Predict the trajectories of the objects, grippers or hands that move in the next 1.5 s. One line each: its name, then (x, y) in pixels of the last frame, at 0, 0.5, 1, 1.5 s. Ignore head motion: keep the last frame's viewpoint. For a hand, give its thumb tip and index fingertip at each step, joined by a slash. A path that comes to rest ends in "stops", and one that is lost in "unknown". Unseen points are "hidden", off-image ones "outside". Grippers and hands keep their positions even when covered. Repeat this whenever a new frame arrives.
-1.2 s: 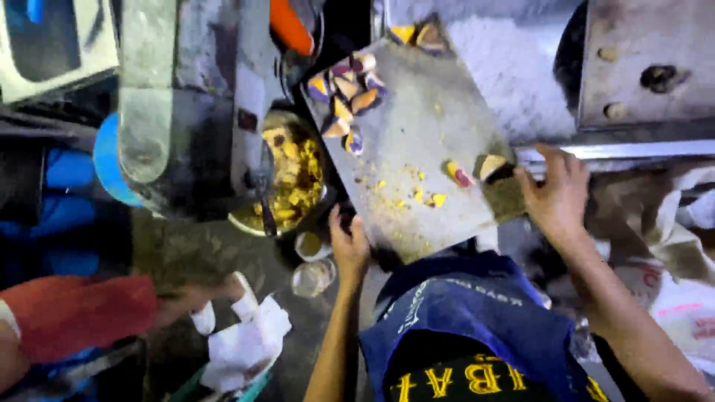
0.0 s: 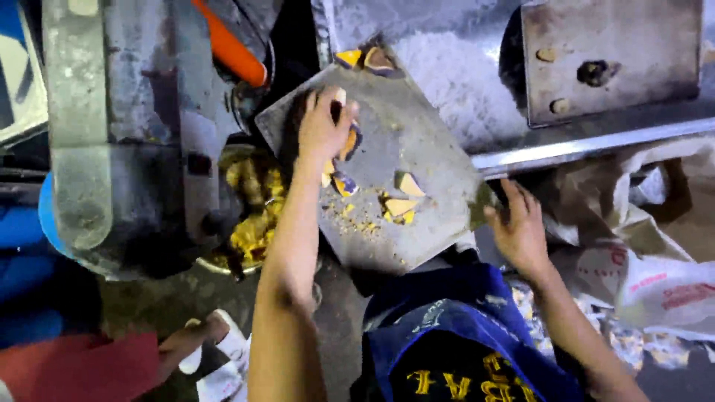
flat gray metal baking tray: (378, 162) (381, 160) (388, 162) (413, 212)
bunch of purple and yellow pastry pieces: (338, 136) (360, 128) (359, 153) (373, 186)
left hand: (353, 102)/(336, 83) (398, 129)/(392, 101) (351, 181)/(321, 163) (315, 260)/(303, 236)
right hand: (488, 206)/(504, 179) (500, 220)/(499, 211) (434, 225)/(433, 213) (465, 261)/(468, 245)

